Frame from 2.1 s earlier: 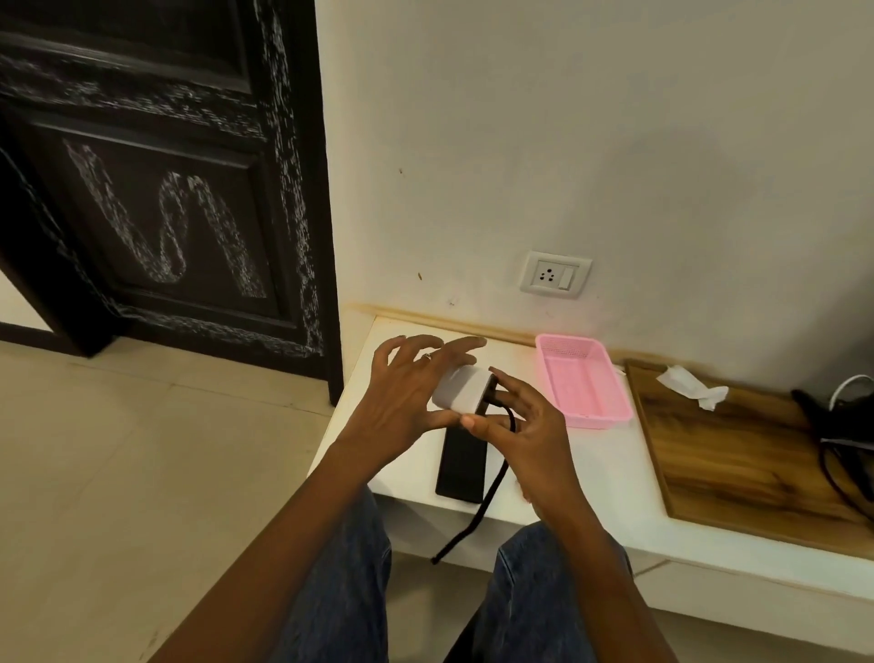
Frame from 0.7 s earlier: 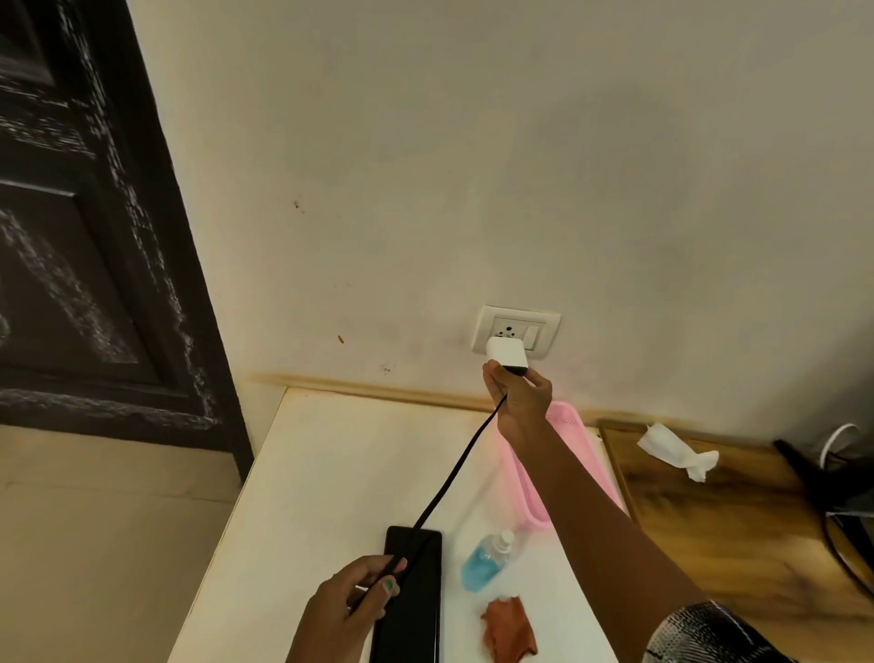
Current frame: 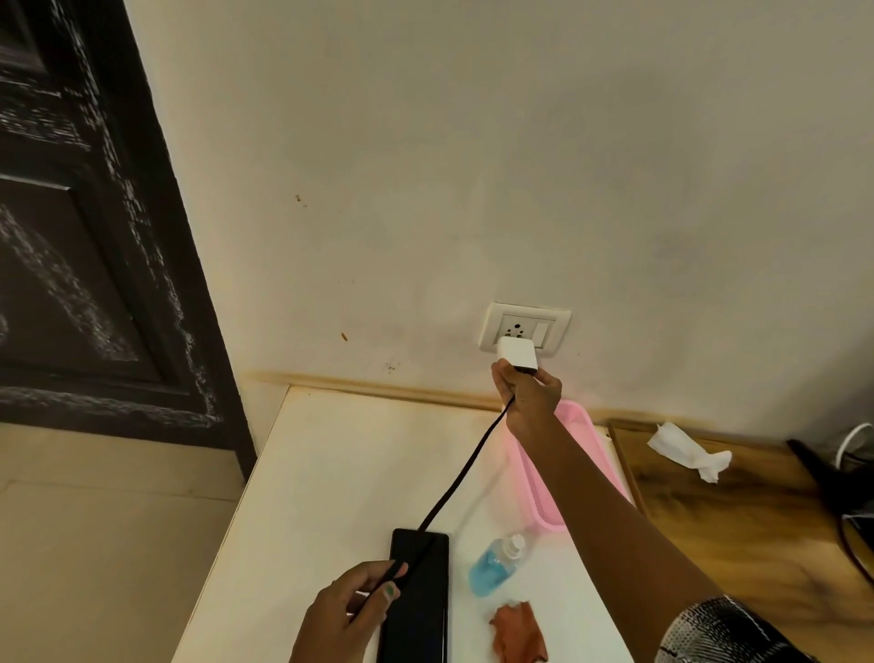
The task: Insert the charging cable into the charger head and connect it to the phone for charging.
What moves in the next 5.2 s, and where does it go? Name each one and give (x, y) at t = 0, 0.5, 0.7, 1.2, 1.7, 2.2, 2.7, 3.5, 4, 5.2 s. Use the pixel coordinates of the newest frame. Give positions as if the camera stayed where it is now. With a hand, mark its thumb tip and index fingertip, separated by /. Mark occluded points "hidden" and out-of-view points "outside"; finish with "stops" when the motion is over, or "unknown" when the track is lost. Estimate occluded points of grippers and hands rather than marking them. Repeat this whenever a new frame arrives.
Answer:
black charging cable: (460, 477) (454, 480) (452, 479) (437, 482) (463, 499) (453, 487) (443, 489) (465, 523) (495, 546) (487, 522)
black smartphone: (417, 600) (417, 600) (417, 600) (417, 600) (417, 600) (415, 602) (395, 612) (384, 590) (390, 579) (398, 568)
left hand: (388, 589)/(406, 570) (381, 596)/(401, 575) (377, 597)/(398, 578) (399, 584)/(411, 568) (434, 599)/(449, 586) (379, 613)/(404, 627) (363, 623)/(385, 638) (354, 601)/(414, 601) (374, 589)/(423, 575) (375, 574)/(432, 579)
right hand: (494, 367)/(520, 364) (496, 354)/(520, 358) (495, 352)/(516, 355) (489, 418)/(517, 396) (455, 662)/outside (459, 658)/(446, 660) (467, 650)/(450, 652) outside outside outside

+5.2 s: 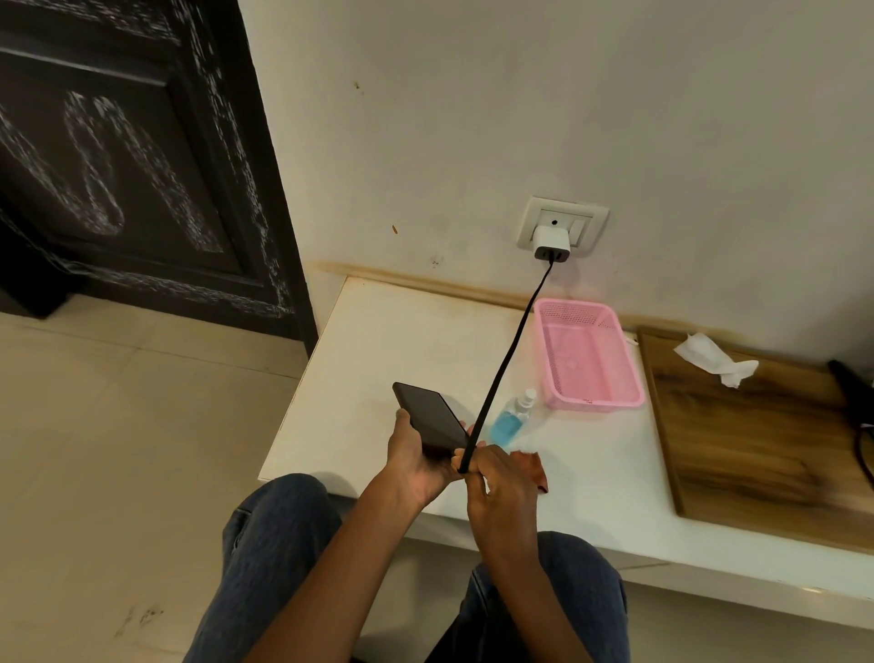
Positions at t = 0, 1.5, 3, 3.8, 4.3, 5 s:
black charging cable: (504, 365) (475, 346) (471, 367) (467, 357) (468, 356) (482, 352)
black smartphone: (433, 417) (407, 377) (401, 384) (400, 385) (397, 382) (395, 370)
left hand: (414, 404)/(458, 413) (381, 373)/(426, 364) (371, 369)/(420, 366) (366, 369)/(413, 365) (366, 366)/(414, 362) (366, 360)/(414, 353)
right hand: (479, 467)/(470, 475) (424, 443)/(432, 461) (547, 262)/(542, 264) (587, 294)/(579, 240) (544, 296)/(569, 244) (550, 352)/(543, 347)

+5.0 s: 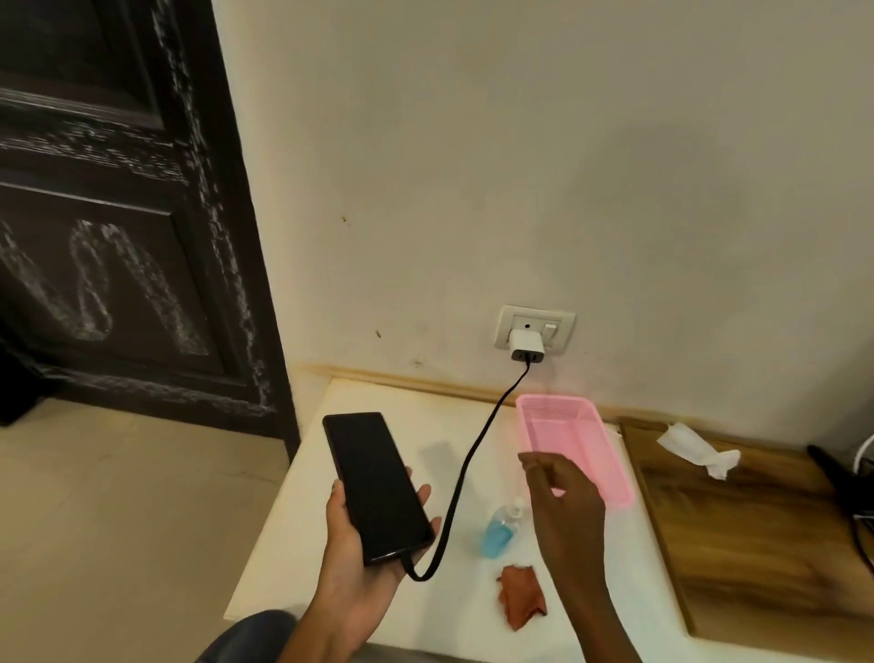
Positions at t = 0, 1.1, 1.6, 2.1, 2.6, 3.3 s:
black charging cable: (466, 463) (473, 483) (473, 486) (469, 474) (443, 448) (455, 448)
black smartphone: (378, 487) (382, 494) (377, 499) (370, 507) (353, 524) (365, 530)
left hand: (348, 478)/(397, 467) (351, 491)/(396, 472) (344, 490)/(395, 472) (332, 502)/(383, 478) (303, 515)/(354, 496) (339, 528)/(362, 519)
right hand: (532, 463)/(525, 461) (437, 573)/(447, 566) (439, 583)/(437, 586) (450, 580)/(449, 562) (449, 567)/(443, 545) (444, 550)/(447, 530)

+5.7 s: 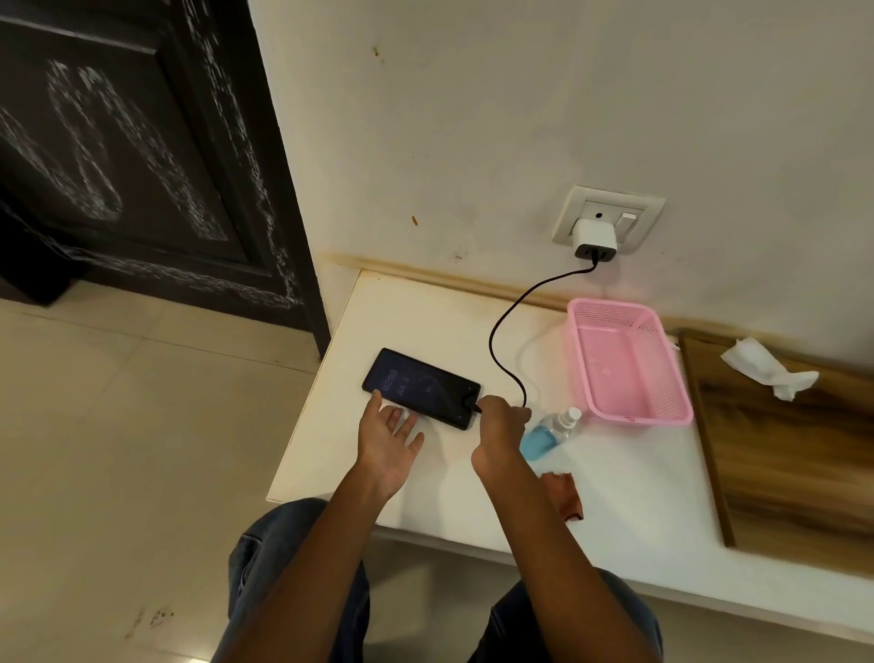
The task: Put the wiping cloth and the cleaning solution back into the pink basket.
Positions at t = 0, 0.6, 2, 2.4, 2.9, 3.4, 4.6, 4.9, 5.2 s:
orange wiping cloth: (563, 495) hidden (578, 509) (599, 504) (667, 409) (639, 387) (653, 403) stops
spray bottle of blue cleaning solution: (549, 435) (549, 435) (549, 435) (549, 435) (549, 435) (549, 435) (555, 430) (592, 396) (642, 347)
left hand: (380, 392)/(399, 402) (439, 448)/(453, 446) (575, 488)/(561, 478) (579, 458)/(570, 454) (646, 417)/(643, 366) (629, 347)/(612, 364) (558, 497)/(541, 450) (550, 489)/(518, 431) (544, 519)/(513, 438)
right hand: (484, 407)/(512, 412) (531, 456)/(521, 462) (574, 507)/(583, 480) (600, 499)/(628, 474) (662, 422)/(670, 389) (636, 392)/(635, 376) (547, 430)/(569, 418) (588, 395)/(610, 380) (639, 344)/(663, 334)

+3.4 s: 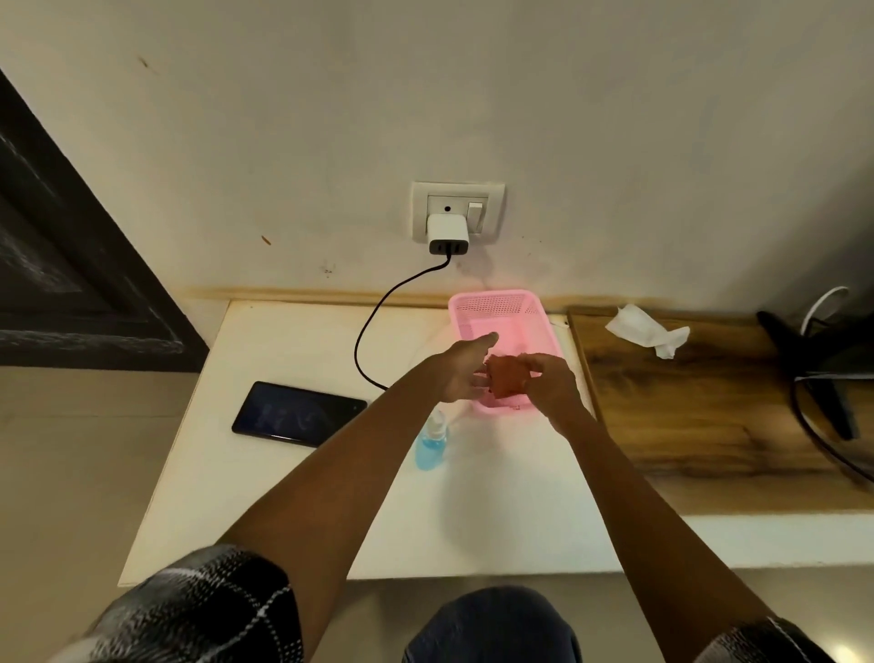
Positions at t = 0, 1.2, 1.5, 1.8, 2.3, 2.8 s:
orange wiping cloth: (507, 376) (494, 394) stops
spray bottle of blue cleaning solution: (432, 442) (434, 436) (458, 395) (503, 335) (498, 330) (499, 325)
left hand: (499, 336)/(493, 354) (447, 506)/(430, 459) (445, 498)/(409, 443) (447, 529)/(407, 450) stops
right hand: (518, 380)/(517, 363) (423, 439)/(449, 420) (452, 395)/(474, 375) (498, 333)/(522, 318) (495, 323)/(513, 310) (496, 327)/(520, 303)

